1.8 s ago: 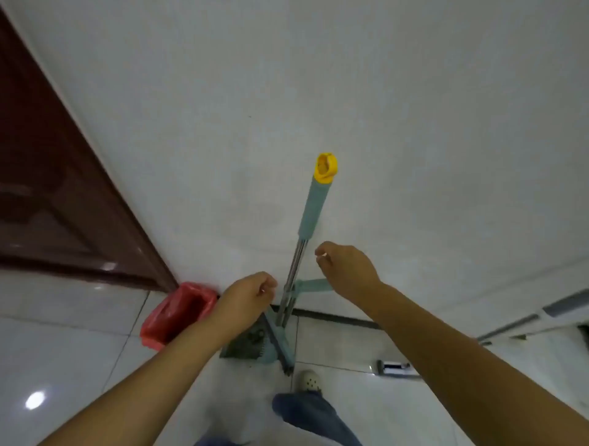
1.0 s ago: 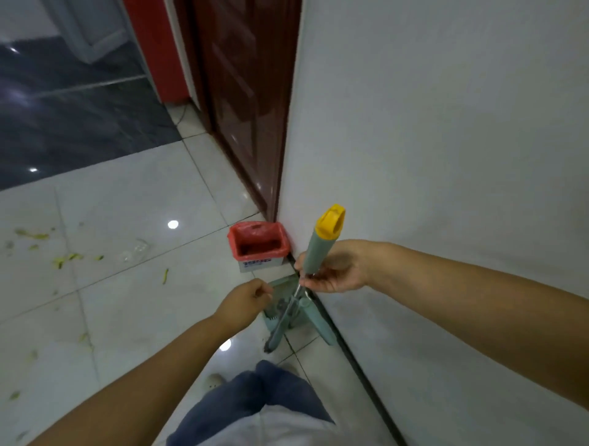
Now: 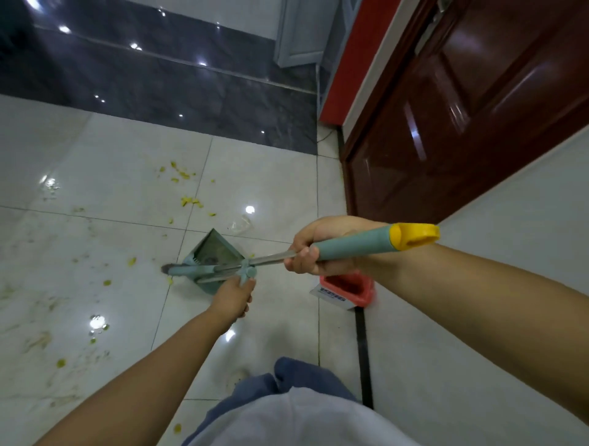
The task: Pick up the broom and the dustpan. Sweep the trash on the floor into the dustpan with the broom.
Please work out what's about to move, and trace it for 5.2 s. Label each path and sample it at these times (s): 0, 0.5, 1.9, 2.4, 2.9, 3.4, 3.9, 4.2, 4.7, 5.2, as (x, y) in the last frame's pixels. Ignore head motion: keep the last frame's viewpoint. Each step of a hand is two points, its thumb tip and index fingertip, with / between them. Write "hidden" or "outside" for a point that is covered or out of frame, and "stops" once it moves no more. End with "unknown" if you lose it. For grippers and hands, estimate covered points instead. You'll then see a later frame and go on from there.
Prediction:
green broom with yellow tip: (274, 258) (253, 199) (267, 198) (185, 163) (221, 133) (232, 106) (215, 100) (204, 71) (172, 76) (152, 66)
green long-handled dustpan: (214, 262) (163, 243) (170, 188) (117, 174) (139, 144) (180, 104) (177, 87) (156, 71) (121, 70) (102, 68)
yellow peel scraps: (185, 187) (185, 187) (185, 187) (185, 187) (185, 187) (185, 187) (180, 85) (165, 71) (143, 68) (127, 66)
left hand: (252, 277)/(253, 289) (225, 223)/(225, 237) (148, 186)/(156, 206) (93, 178)/(100, 196) (119, 147)/(124, 160) (159, 109)/(168, 119) (159, 90)/(168, 100) (141, 74)/(149, 84) (112, 79)/(118, 88) (98, 75)/(105, 83)
right hand: (298, 256)/(289, 256) (276, 193)/(277, 197) (263, 204)/(265, 199) (188, 162)/(186, 157) (230, 132)/(226, 131) (235, 112)/(236, 110) (228, 103)/(231, 96) (212, 73)/(215, 71) (178, 76)/(178, 75) (160, 63)/(163, 60)

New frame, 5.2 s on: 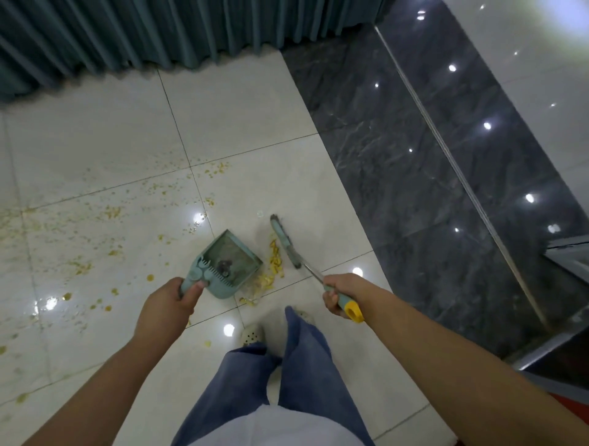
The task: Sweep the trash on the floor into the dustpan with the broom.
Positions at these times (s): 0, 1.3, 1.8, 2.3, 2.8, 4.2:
green broom with yellow tip: (313, 271) (287, 346) (234, 425) outside (213, 408) (273, 395)
green long-handled dustpan: (224, 266) (199, 425) outside outside outside outside
yellow peel scraps: (273, 263) (257, 340) (226, 419) (226, 419) (226, 419) (243, 381)
clear plastic wrapper: (257, 286) (249, 321) (220, 413) (220, 413) (220, 413) (249, 393)
left hand: (199, 280)/(190, 299) outside outside outside outside outside
right hand: (322, 283)/(325, 290) (305, 362)/(308, 369) outside/(256, 438) outside (234, 388)/(232, 391) (294, 381)/(296, 384)

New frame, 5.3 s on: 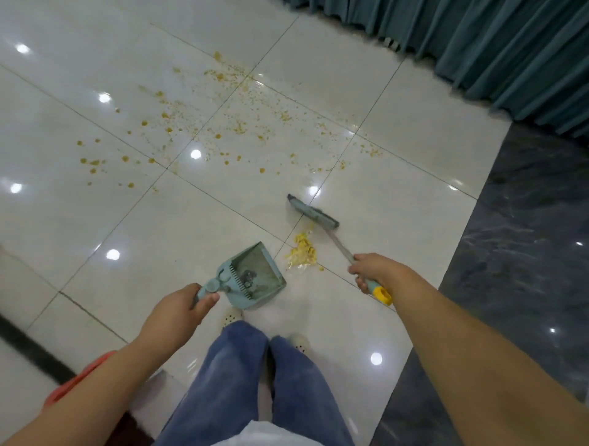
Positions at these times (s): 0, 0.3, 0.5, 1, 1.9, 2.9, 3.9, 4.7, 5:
green broom with yellow tip: (342, 249) (346, 294) (356, 294) (346, 314) (268, 316) (238, 327) (219, 335) (190, 344) (228, 312)
green long-handled dustpan: (248, 278) (262, 299) (264, 308) (227, 313) (181, 327) (167, 326) (117, 357) (83, 381) (64, 384)
yellow peel scraps: (302, 251) (305, 266) (312, 274) (289, 279) (222, 282) (176, 315) (130, 343) (98, 364) (79, 368)
clear plastic wrapper: (295, 260) (312, 281) (324, 297) (299, 305) (216, 320) (193, 327) (151, 350) (118, 373) (102, 373)
left hand: (216, 289)/(202, 307) (228, 308)/(215, 329) (231, 315)/(218, 337) (198, 320)/(186, 341) (146, 329)/(136, 355) (127, 329)/(121, 355) (77, 363)/(69, 389) (39, 392)/(34, 417) (19, 400)/(11, 431)
right hand: (352, 270)/(351, 259) (364, 322)/(358, 313) (376, 323)/(369, 311) (347, 339)/(348, 344) (281, 339)/(282, 342) (260, 347)/(260, 339) (234, 353)/(235, 353) (208, 365)/(209, 373) (235, 329)/(236, 335)

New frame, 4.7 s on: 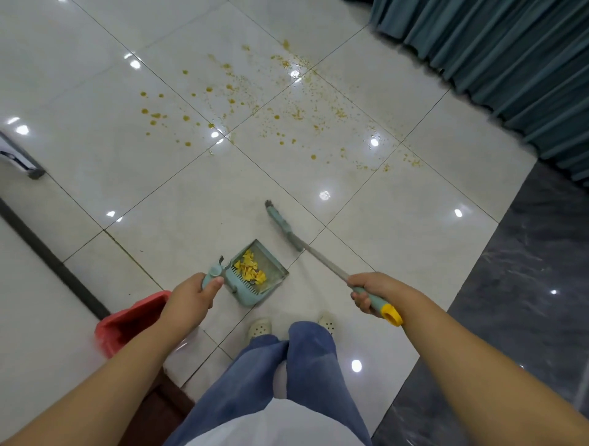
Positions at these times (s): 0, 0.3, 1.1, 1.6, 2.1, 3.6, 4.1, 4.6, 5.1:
green broom with yellow tip: (331, 266) (357, 249) (290, 254) (294, 188) (283, 211) (237, 154) (241, 126) (256, 146) (231, 134)
green long-handled dustpan: (252, 274) (238, 273) (224, 269) (214, 240) (221, 234) (153, 148) (154, 152) (197, 151) (209, 180)
yellow peel scraps: (248, 269) (235, 268) (223, 264) (209, 240) (217, 235) (157, 154) (155, 158) (195, 157) (206, 184)
clear plastic wrapper: (269, 278) (256, 275) hidden hidden hidden hidden hidden hidden hidden
left hand: (219, 274)/(212, 295) (204, 277)/(198, 300) (186, 278)/(181, 302) (177, 266)/(190, 281) (186, 255)/(198, 272) (135, 158)/(137, 177) (135, 168)/(139, 186) (176, 160)/(183, 179) (198, 219)/(214, 227)
right hand: (348, 284)/(350, 290) (360, 264)/(363, 268) (316, 269)/(312, 267) (300, 200)/(303, 204) (306, 210)/(303, 212) (264, 153)/(261, 156) (258, 135)/(258, 137) (277, 141)/(278, 149) (251, 128)/(247, 133)

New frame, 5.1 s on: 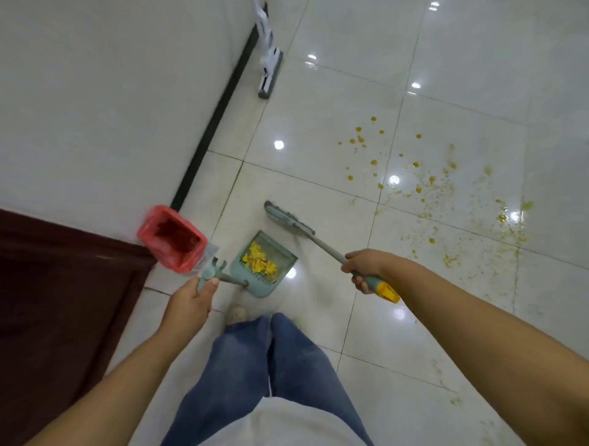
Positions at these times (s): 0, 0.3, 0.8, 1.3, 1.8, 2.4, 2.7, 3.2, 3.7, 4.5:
green broom with yellow tip: (330, 251) (278, 217) (268, 269) (284, 388) (282, 414) (237, 399) (269, 362) (315, 387) (352, 303) (315, 216)
green long-handled dustpan: (260, 265) (222, 280) (178, 305) (154, 353) (149, 380) (142, 368) (148, 375) (217, 385) (250, 370) (260, 337)
yellow peel scraps: (259, 261) (220, 277) (176, 301) (153, 348) (150, 374) (141, 363) (147, 368) (214, 380) (246, 367) (255, 338)
left hand: (214, 278)/(208, 300) (171, 310)/(169, 336) (130, 334)/(125, 361) (117, 355)/(103, 383) (106, 370)/(89, 396) (103, 375)/(88, 401) (107, 388)/(93, 415) (165, 383)/(168, 397) (182, 404)/(195, 422) (216, 410)/(246, 414)
right hand: (345, 270)/(343, 265) (286, 231)/(290, 234) (292, 297)/(295, 287) (307, 437)/(310, 411) (282, 439)/outside outside/(259, 421) (274, 397)/(280, 382) (350, 421)/(340, 396) (376, 325)/(371, 318) (339, 214)/(347, 214)

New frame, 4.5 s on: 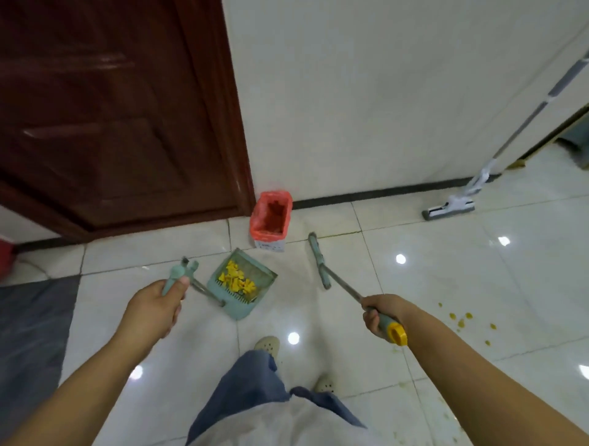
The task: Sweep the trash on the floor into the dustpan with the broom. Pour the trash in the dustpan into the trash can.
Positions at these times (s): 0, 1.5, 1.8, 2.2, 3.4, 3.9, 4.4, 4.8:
green broom with yellow tip: (346, 287) (348, 313) (351, 297) (370, 282) (374, 292) (382, 296) (369, 284) (346, 260)
green long-handled dustpan: (239, 284) (284, 231) (286, 225) (293, 215) (296, 207) (296, 204) (277, 223) (220, 250)
yellow peel scraps: (237, 280) (284, 236) (287, 229) (296, 220) hidden hidden hidden hidden
clear plastic wrapper: hidden hidden hidden hidden hidden (307, 236) (303, 248) hidden
left hand: (185, 276)/(187, 300) (314, 310)/(299, 292) (315, 299)/(300, 286) (313, 296)/(295, 281) (272, 324)/(273, 317) (288, 314)/(280, 300) (280, 337)/(266, 317) (246, 333)/(225, 326)
right hand: (360, 306)/(365, 311) (363, 327)/(368, 330) (362, 312)/(367, 315) (382, 301)/(386, 304) (394, 312)/(398, 316) (397, 314)/(401, 318) (389, 315)/(382, 312) (374, 294)/(366, 269)

